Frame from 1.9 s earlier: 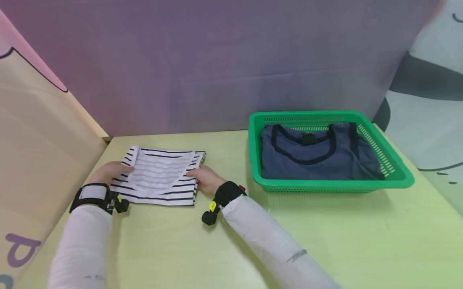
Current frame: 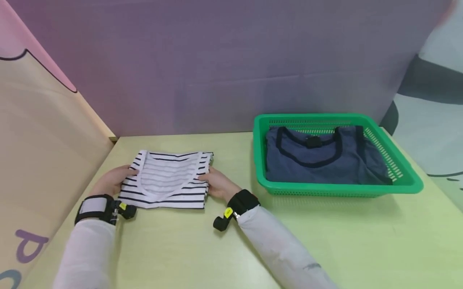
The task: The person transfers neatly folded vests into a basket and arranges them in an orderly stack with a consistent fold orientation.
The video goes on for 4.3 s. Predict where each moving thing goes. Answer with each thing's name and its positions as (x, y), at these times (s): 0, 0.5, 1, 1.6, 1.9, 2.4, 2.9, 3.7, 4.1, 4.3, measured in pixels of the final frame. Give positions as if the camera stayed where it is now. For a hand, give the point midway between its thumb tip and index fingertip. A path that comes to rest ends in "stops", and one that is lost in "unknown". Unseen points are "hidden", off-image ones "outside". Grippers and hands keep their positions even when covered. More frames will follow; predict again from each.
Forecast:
white vest with black stripes: (166, 180) (166, 180) (168, 175) (177, 169) (185, 168) (195, 164) (205, 158) (217, 155) (235, 160) hidden
left hand: (138, 167) (141, 166) (143, 164) (150, 155) (155, 155) (163, 152) (160, 146) (167, 146) (184, 152) unknown
right hand: (200, 170) (196, 167) (196, 156) (204, 146) (213, 142) (229, 138) (251, 132) (272, 130) (286, 135) unknown

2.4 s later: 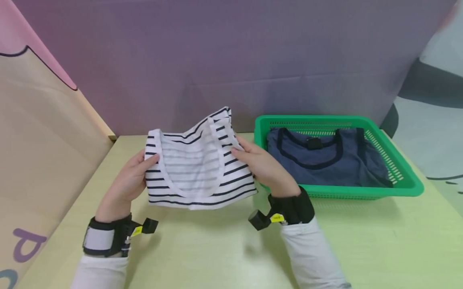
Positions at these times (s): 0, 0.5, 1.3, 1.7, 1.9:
white vest with black stripes: (197, 164) (206, 158) (219, 156) (237, 160) hidden
left hand: (165, 152) (162, 146) (169, 146) (186, 152) unknown
right hand: (231, 138) (253, 133) (274, 131) (288, 136) unknown

